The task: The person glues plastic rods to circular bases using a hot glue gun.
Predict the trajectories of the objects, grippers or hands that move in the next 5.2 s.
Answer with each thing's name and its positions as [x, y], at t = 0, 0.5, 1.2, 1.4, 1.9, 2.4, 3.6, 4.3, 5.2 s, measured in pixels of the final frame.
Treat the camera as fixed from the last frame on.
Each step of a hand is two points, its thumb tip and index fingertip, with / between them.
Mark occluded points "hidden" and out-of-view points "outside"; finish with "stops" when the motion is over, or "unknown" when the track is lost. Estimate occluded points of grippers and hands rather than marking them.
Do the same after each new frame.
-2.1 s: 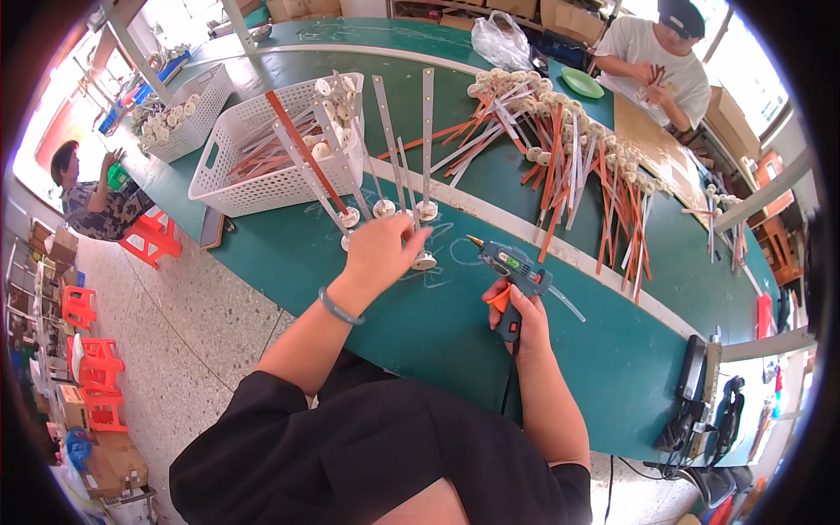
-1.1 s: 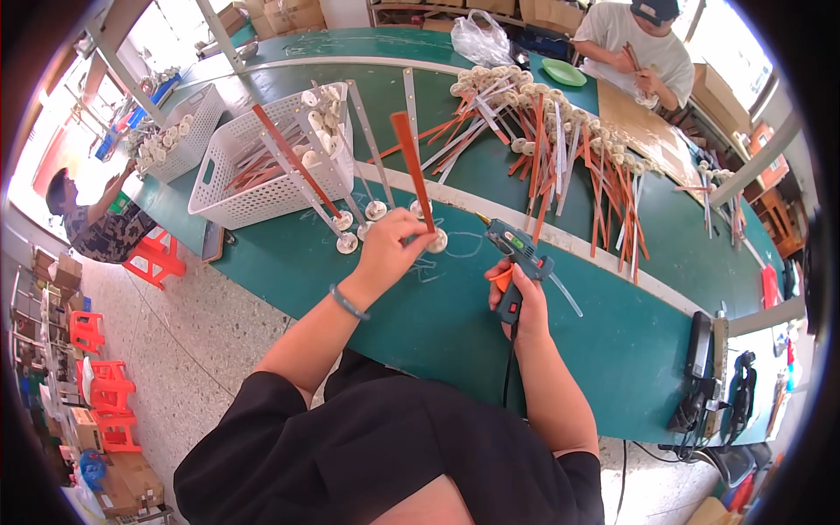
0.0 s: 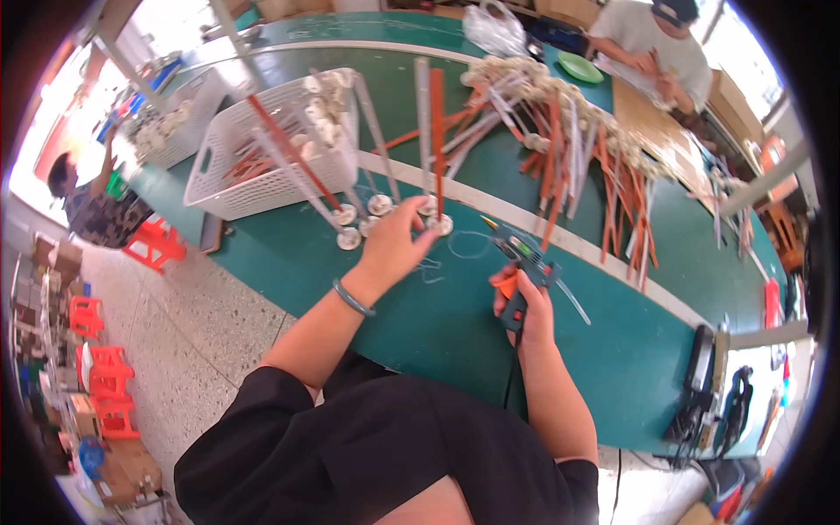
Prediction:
teal hot glue gun: [525, 260] [528, 256] [525, 259] [527, 262] [536, 275] [479, 294] [473, 284] stops
orange and grey rod with round white base: hidden hidden [114, 204] [234, 224] [421, 211] [408, 228] [398, 197] [400, 210] [394, 205]
left hand: [437, 239]/[427, 207] [275, 151]/[272, 140] [108, 194]/[108, 177] [271, 219]/[251, 194] [431, 255]/[431, 225] [422, 258]/[414, 252] [418, 254]/[416, 249] stops
right hand: [523, 274]/[509, 272] [529, 276]/[516, 272] [523, 275]/[510, 272] [523, 276]/[512, 273] [528, 291]/[519, 287] [465, 316]/[467, 309] [460, 305]/[463, 305] stops

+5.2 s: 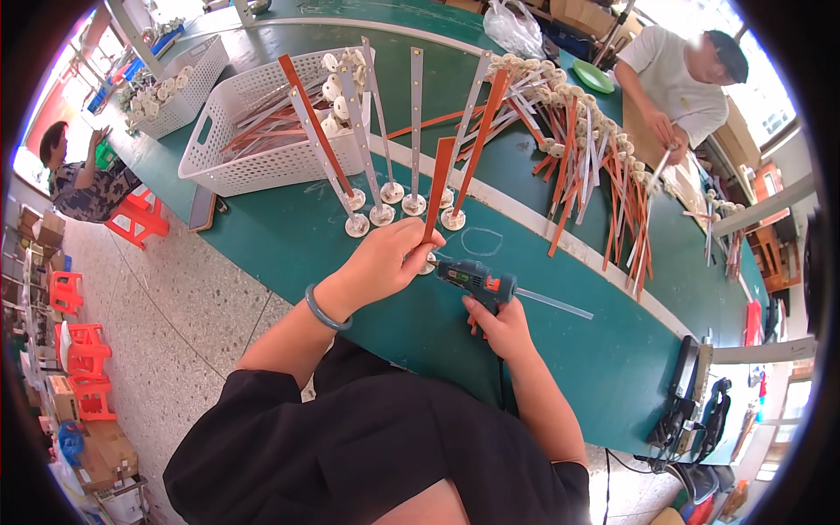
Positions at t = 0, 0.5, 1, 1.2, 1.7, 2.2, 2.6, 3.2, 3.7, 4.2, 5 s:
teal hot glue gun: [478, 281] [508, 277] [513, 275] [513, 274] [516, 276] [518, 274] [518, 273] [521, 270] [509, 296] [492, 293] [492, 292]
orange and grey rod with round white base: [434, 199] [396, 177] [431, 145] stops
orange and grey rod with round white base: hidden hidden hidden hidden hidden hidden [267, 123] [327, 244] [474, 213] [469, 212] [455, 214]
left hand: [429, 248]/[436, 244] [410, 222]/[420, 213] [425, 219]/[429, 197] [422, 246]/[426, 219] [205, 180]/[200, 198] [310, 110]/[297, 121] [265, 111]/[269, 109] [402, 271]/[392, 257] [455, 263]/[445, 257] stops
right hand: [467, 303]/[471, 302] [498, 295]/[489, 295] [508, 291]/[498, 290] [509, 292]/[498, 290] [513, 294]/[501, 291] [516, 293]/[504, 289] [512, 293]/[500, 288] [514, 289]/[501, 286] [500, 316]/[497, 310] [479, 316]/[482, 310] [480, 315]/[483, 308]

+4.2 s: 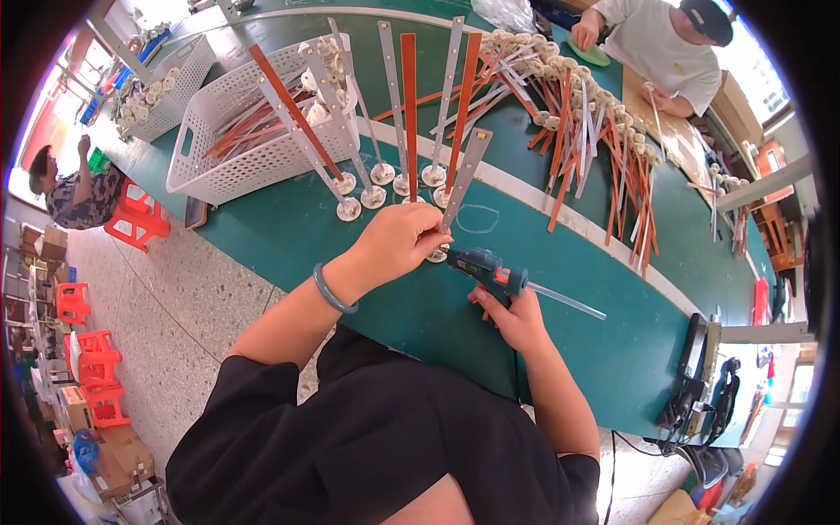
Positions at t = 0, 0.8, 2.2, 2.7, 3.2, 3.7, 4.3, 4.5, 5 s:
teal hot glue gun: [490, 272] [489, 271] [492, 273] [493, 272] [490, 276] [515, 273] [523, 268] stops
orange and grey rod with round white base: [459, 189] [448, 193] [455, 180] [454, 185] [424, 179] [394, 174] [360, 141] [348, 143] [348, 143]
right hand: [477, 296]/[480, 290] [478, 296]/[481, 288] [479, 295]/[483, 292] [480, 297]/[484, 293] [478, 301]/[484, 292] [504, 294]/[498, 292] [515, 288]/[505, 286] stops

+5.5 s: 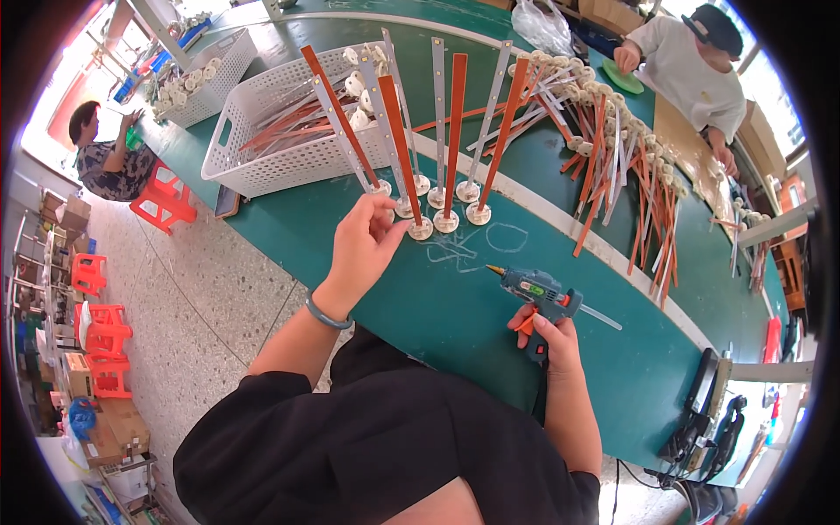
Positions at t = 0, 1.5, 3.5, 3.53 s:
teal hot glue gun: [542, 293] [543, 291] [581, 281] [581, 280]
left hand: [407, 230]/[395, 218] [280, 112]/[280, 125] [504, 274]/[512, 270] [505, 275]/[512, 271]
right hand: [536, 317]/[524, 311] [536, 314]/[525, 309] [571, 290]/[553, 290] [570, 290]/[553, 289]

